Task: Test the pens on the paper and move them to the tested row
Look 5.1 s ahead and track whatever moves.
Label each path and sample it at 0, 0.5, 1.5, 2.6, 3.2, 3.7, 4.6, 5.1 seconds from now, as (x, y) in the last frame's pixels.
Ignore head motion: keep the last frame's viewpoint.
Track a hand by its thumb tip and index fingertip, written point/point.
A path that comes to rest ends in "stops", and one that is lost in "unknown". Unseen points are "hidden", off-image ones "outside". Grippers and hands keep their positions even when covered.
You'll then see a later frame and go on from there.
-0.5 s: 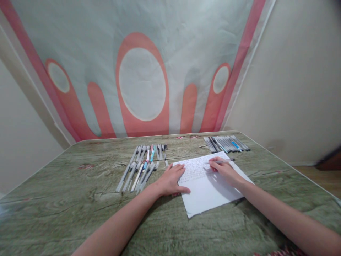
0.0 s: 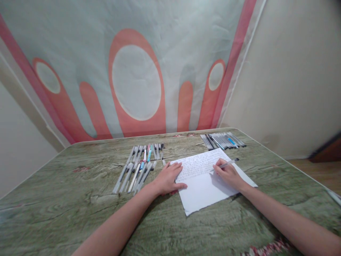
grey pen with dark end: (225, 165) (225, 165) (225, 165) (227, 165) (225, 163) (225, 163) (230, 163) (190, 157)
right hand: (215, 166)/(218, 171) (215, 167)/(217, 170) (215, 167)/(218, 171) (216, 166)/(219, 170) (216, 165)/(219, 169) (216, 165)/(219, 170) (219, 162)/(221, 167) (185, 154)/(182, 156)

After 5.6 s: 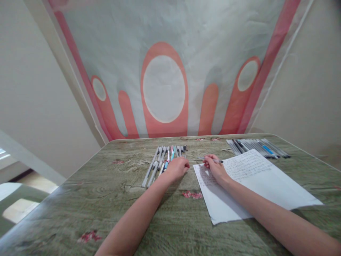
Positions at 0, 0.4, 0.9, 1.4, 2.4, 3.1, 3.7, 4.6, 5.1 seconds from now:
grey pen with dark end: (212, 161) (210, 161) (209, 162) (209, 162) (209, 161) (208, 162) (208, 161) (204, 171) (204, 172)
left hand: (189, 169)/(190, 169) (185, 169)/(185, 169) (186, 164)/(186, 165) (185, 168)/(185, 169) (185, 168)/(184, 168) (192, 160)/(192, 160) (191, 159)/(191, 159) (186, 156)/(188, 156) (187, 156)/(188, 156)
right hand: (207, 157)/(205, 158) (207, 158)/(205, 159) (206, 159)/(204, 160) (206, 159)/(204, 160) (205, 159)/(204, 160) (205, 159)/(203, 160) (205, 158)/(204, 160) (200, 172)/(194, 165) (200, 172)/(194, 165)

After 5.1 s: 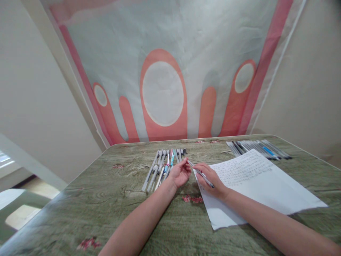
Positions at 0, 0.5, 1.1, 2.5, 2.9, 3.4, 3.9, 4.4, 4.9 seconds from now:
grey pen with dark end: (202, 176) (202, 175) (203, 176) (205, 170) (203, 175) (203, 174) (201, 175) (199, 171) (224, 145)
translucent pen cap: (190, 163) (189, 163) (190, 164) (191, 168) (190, 163) (190, 163) (191, 164) (189, 161) (220, 140)
left hand: (186, 159)/(188, 160) (186, 159)/(188, 160) (188, 160)/(190, 160) (194, 174)/(193, 169) (187, 161)/(186, 159) (187, 161)/(187, 158) (188, 161)/(188, 159) (187, 159)/(187, 155) (217, 204)/(209, 179)
right hand: (199, 176)/(193, 169) (199, 176)/(193, 169) (200, 175)/(194, 169) (201, 169)/(197, 164) (199, 175)/(196, 171) (199, 174)/(196, 172) (198, 175)/(191, 170) (198, 171)/(192, 168) (220, 149)/(219, 146)

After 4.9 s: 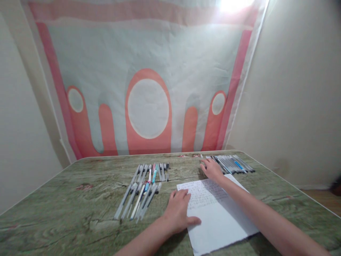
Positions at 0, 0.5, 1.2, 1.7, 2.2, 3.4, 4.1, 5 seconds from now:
clear pen with black grip: (168, 171) (168, 171) (168, 171) (171, 170) (172, 171) (185, 158) (187, 156) (174, 164)
left hand: (201, 226)/(193, 198) (203, 232)/(195, 201) (172, 177)/(170, 175) (168, 174)/(167, 172) (170, 179)/(170, 177) (176, 177)/(177, 176) (177, 178)/(178, 176) (173, 175)/(174, 173)
right hand: (201, 165)/(201, 162) (193, 166)/(194, 165) (171, 169)/(170, 169) (172, 171)/(172, 172) (176, 170)/(173, 171) (196, 149)/(194, 150) (191, 148)/(189, 149) (177, 162)/(177, 162)

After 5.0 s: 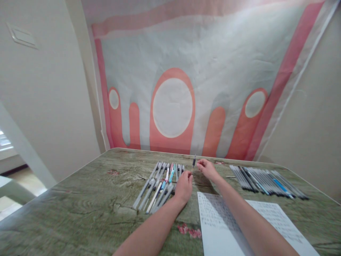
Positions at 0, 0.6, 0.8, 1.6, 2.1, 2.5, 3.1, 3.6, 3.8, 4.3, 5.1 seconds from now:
clear pen with black grip: (193, 166) (196, 167) (196, 167) (195, 167) (195, 167) (193, 166) (194, 167) (191, 166) (199, 167) (233, 164) (288, 224)
left hand: (191, 177)/(193, 175) (193, 179)/(195, 177) (193, 178)/(195, 176) (193, 178)/(194, 177) (193, 178)/(194, 177) (192, 178)/(193, 176) (192, 178)/(194, 177) (192, 176)/(193, 176) (203, 183)/(201, 178) (212, 208)/(208, 192) (211, 203)/(207, 190)
right hand: (197, 165)/(197, 164) (202, 155)/(200, 155) (201, 157)/(198, 156) (200, 159)/(198, 160) (202, 155)/(195, 157) (205, 154)/(199, 160) (200, 159)/(196, 159) (197, 164)/(192, 160) (201, 163)/(195, 159) (219, 165)/(219, 166) (268, 220)/(272, 226)

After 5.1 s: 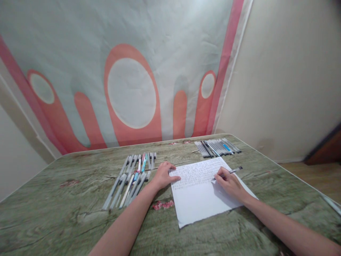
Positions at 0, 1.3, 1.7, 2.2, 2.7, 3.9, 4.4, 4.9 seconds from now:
clear pen with black grip: (228, 174) (228, 173) (228, 173) (228, 173) (209, 162) (159, 156) (174, 159) (174, 167)
small clear pen cap: hidden hidden hidden hidden hidden (154, 157) (169, 160) (167, 161)
left hand: (180, 179)/(176, 170) (180, 179)/(176, 170) (180, 179)/(176, 170) (180, 179)/(177, 170) (180, 180)/(176, 171) (180, 183)/(175, 172) (173, 170)/(171, 168) (167, 162)/(168, 160)
right hand: (217, 176)/(219, 179) (217, 176)/(220, 179) (218, 176)/(220, 179) (218, 176)/(221, 179) (200, 163)/(200, 165) (159, 156)/(154, 152) (169, 159)/(169, 154) (170, 166)/(169, 160)

